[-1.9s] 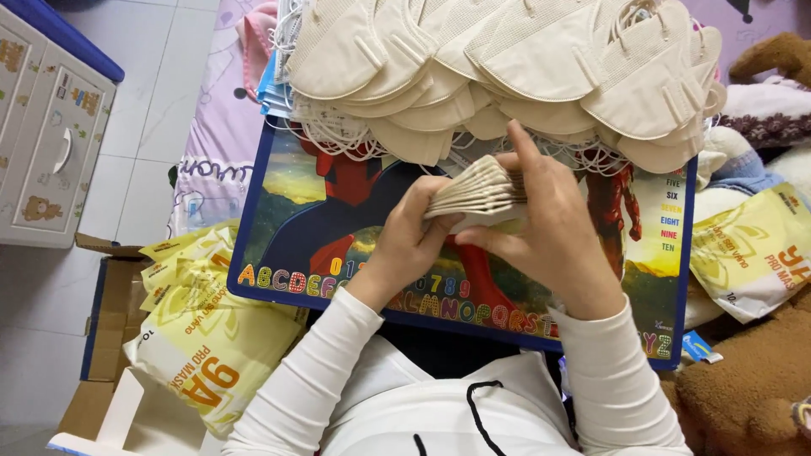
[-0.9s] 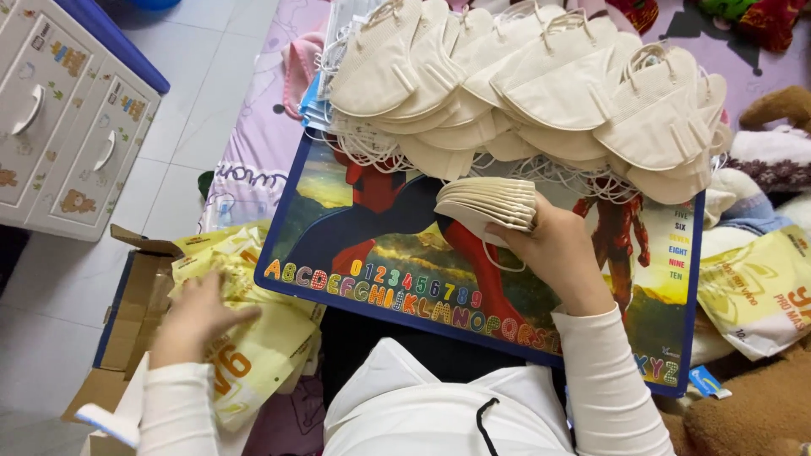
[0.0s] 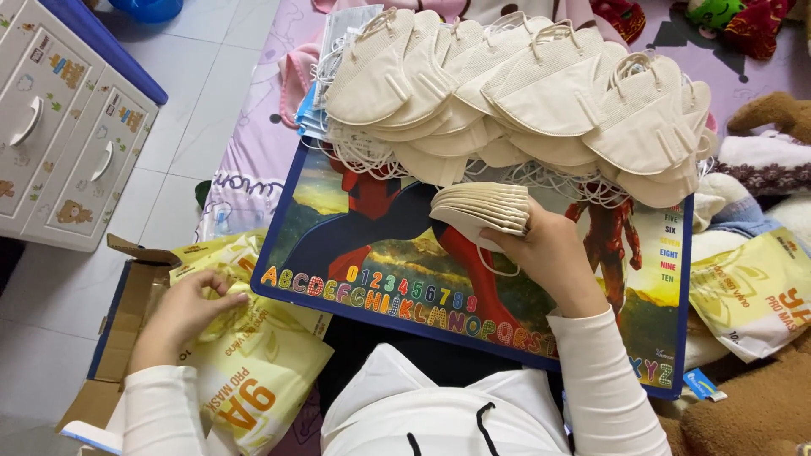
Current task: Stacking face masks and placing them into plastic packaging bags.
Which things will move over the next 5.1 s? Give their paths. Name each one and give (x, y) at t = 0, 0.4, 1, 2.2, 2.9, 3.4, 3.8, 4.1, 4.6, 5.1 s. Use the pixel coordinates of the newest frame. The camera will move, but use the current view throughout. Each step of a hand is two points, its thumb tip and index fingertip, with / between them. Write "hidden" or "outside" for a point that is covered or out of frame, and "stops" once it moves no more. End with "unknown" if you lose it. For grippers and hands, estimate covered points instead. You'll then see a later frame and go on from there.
stack of beige folded masks: (483, 210) (482, 210) (574, 184) (597, 178) (544, 192) (537, 195) (529, 225) (523, 219) (524, 232) (507, 235)
yellow plastic mask bag: (253, 367) (227, 357) (350, 194) (470, 189) (428, 253) (434, 261) (432, 250) (427, 256) (425, 254) (420, 252)
left hand: (245, 300)/(221, 304) (183, 309)/(174, 313) (234, 156)/(231, 161) (373, 273)/(382, 281) (458, 227)/(441, 193) (458, 222)/(443, 199) (438, 203)/(462, 200) (433, 216)/(461, 202) (432, 203)/(432, 204) (421, 226)/(449, 220)
right hand: (487, 237)/(495, 204) (489, 235)/(497, 203) (566, 206)/(565, 183) (591, 196)/(580, 170) (539, 205)/(548, 189) (532, 211)/(540, 191) (539, 246)/(538, 210) (534, 244)/(535, 209) (534, 256)/(533, 220) (510, 255)/(507, 231)

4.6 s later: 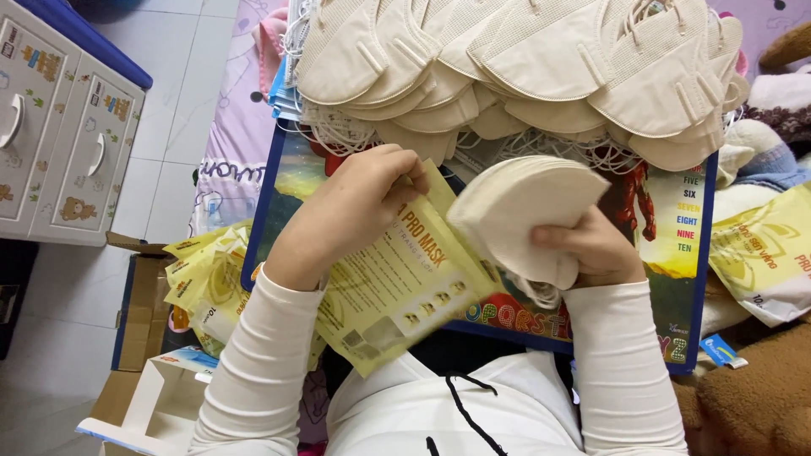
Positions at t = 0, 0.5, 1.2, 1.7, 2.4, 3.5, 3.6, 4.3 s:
stack of beige folded masks: (526, 213) (506, 219) (498, 225) (493, 228) (488, 221) hidden hidden (486, 252)
yellow plastic mask bag: (395, 272) (388, 272) (383, 279) (382, 281) (376, 247) (369, 188) (365, 176) (479, 108)
left hand: (418, 193)/(417, 196) (407, 220)/(439, 210) (425, 228)/(428, 224) (420, 240)/(420, 242) (457, 191)/(458, 176) (502, 223)/(520, 192) (515, 219)/(518, 203) (424, 184)/(401, 123)
right hand: (538, 239)/(536, 199) (510, 240)/(507, 214) (504, 247)/(495, 222) (502, 253)/(491, 226) (484, 245)/(475, 213) (469, 253)/(469, 255) (474, 247)/(471, 244) (529, 212)/(520, 189)

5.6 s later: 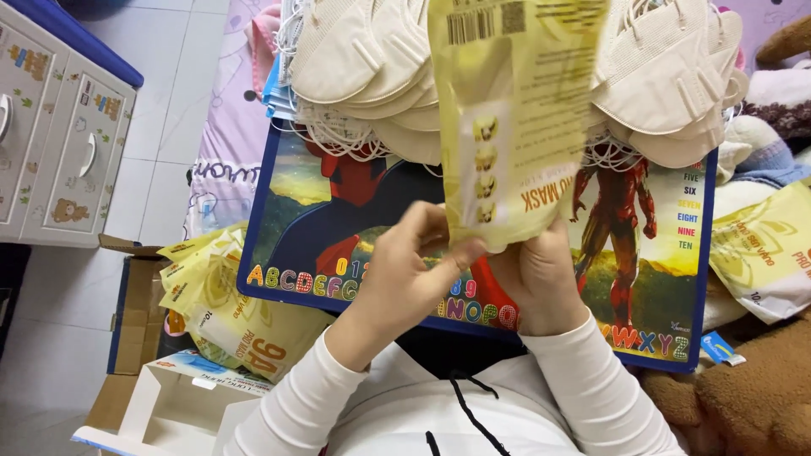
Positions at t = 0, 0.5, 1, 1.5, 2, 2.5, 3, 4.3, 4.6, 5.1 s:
yellow plastic mask bag: (517, 114) (493, 134) (472, 137) (405, 130) (488, 236) (466, 234) (470, 232) (460, 238) (460, 238) (465, 246)
left hand: (485, 252)/(463, 225) (477, 270)/(490, 253) (478, 267)/(488, 246) (470, 251)/(478, 258) (501, 227)/(437, 136) (460, 189)/(456, 193) (450, 186)/(449, 188) (440, 184)/(438, 183) (442, 184)/(440, 184) (451, 189)/(449, 186)
right hand: (502, 211)/(512, 176) (507, 225)/(508, 182) (495, 222)/(497, 199) (553, 191)/(484, 174) (522, 226)/(506, 199) (542, 164)/(537, 166) (515, 176)/(516, 184) (510, 192)/(515, 177) (511, 190)/(515, 179) (495, 193)/(506, 188)

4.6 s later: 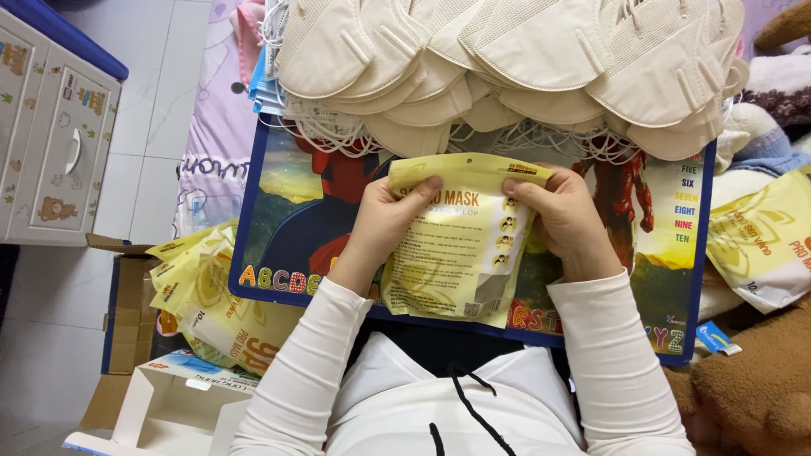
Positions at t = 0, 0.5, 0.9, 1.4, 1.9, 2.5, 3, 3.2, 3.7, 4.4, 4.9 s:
yellow plastic mask bag: (456, 238) (462, 246) (465, 248) (456, 247) (465, 252) (469, 250) (470, 258) (474, 260) (469, 257) (486, 259) (492, 260)
left hand: (437, 183)/(435, 183) (447, 189)/(445, 185) (453, 190)/(447, 186) (445, 189)/(440, 184) (451, 196)/(449, 186) (437, 180)/(433, 185) (435, 179)/(439, 190) (439, 184)/(436, 189) (426, 178)/(428, 190) (441, 182)/(442, 192) (435, 185)/(442, 200)
right hand: (508, 189)/(512, 177) (492, 192)/(503, 187) (501, 189)/(503, 185) (469, 188)/(487, 181) (455, 185)/(466, 188) (460, 179)/(473, 181) (450, 188)/(466, 188) (447, 192)/(452, 190) (476, 187)/(486, 198) (499, 198)/(513, 193) (506, 201)/(521, 205)

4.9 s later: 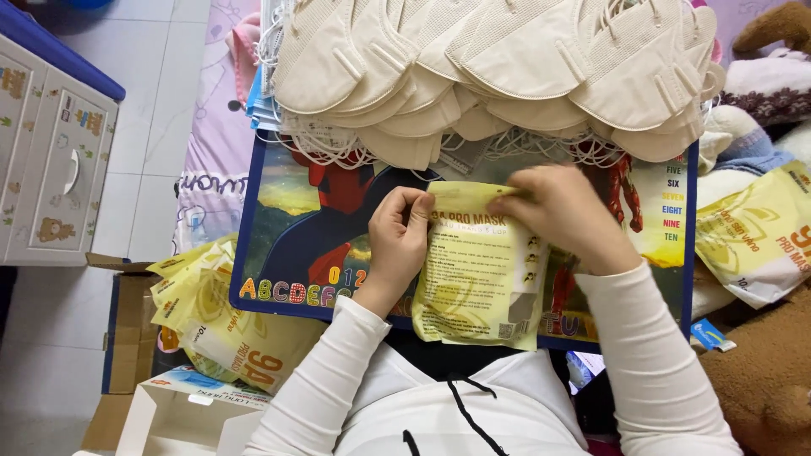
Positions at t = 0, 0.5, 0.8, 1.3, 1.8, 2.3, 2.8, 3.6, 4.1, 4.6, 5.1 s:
yellow plastic mask bag: (480, 263) (488, 269) (485, 269) (768, 235) (747, 229) stops
stack of beige folded masks: (520, 44) (520, 44) (520, 44) (520, 44) (520, 44) (517, 38) (508, 18) (529, 198) (457, 201) (468, 192) (462, 192)
left hand: (426, 193)/(433, 207) (429, 215)/(423, 220) (461, 264)/(434, 234) (447, 236)/(447, 222) (433, 227)/(434, 212) (434, 228)/(435, 216) (429, 226)/(430, 212) (429, 224)/(429, 180) (452, 214)/(451, 182) (458, 223)/(455, 176) (458, 225)/(441, 172)
right hand: (496, 206)/(510, 209) (539, 247)/(537, 214) (538, 335)/(526, 267) (792, 268)/(787, 249) (780, 188)/(768, 190) (559, 73)/(543, 43) (559, 43)/(538, 11) (555, 141)/(550, 147) (474, 183)/(475, 162) (470, 190)/(485, 149) (471, 191)/(468, 159)

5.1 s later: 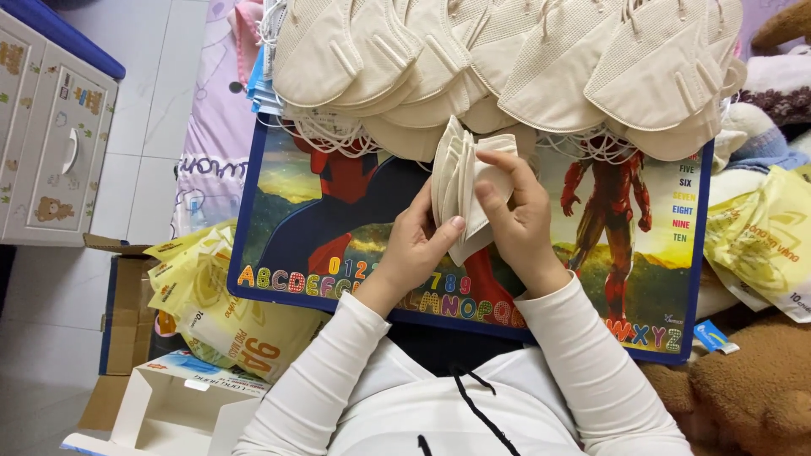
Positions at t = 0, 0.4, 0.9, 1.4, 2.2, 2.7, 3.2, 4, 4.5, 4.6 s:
stack of beige folded masks: (469, 187) (471, 186) (475, 187) (473, 184) (488, 191) (490, 187) (472, 196) (481, 202) (454, 205) (453, 205)
stack of beige folded masks: (654, 68) (654, 68) (654, 68) (654, 68) (654, 68) (654, 68) (654, 68) (738, 123) (507, 180) (503, 179)
left hand: (463, 221)/(447, 165) (464, 220)/(447, 164) (459, 221)/(447, 166) (438, 202)/(438, 165) (434, 200)/(453, 182) (439, 206)/(457, 198) (448, 202)/(451, 203) (451, 216)/(418, 150) (489, 257)/(477, 199) (491, 262)/(476, 201)
right hand: (477, 186)/(476, 152) (491, 186)/(495, 141) (487, 185)/(477, 175) (501, 191)/(492, 158) (509, 215)/(516, 170) (505, 207)/(511, 156) (505, 211)/(499, 198) (797, 137)/(796, 116) (484, 208)/(509, 132) (481, 208)/(503, 133)

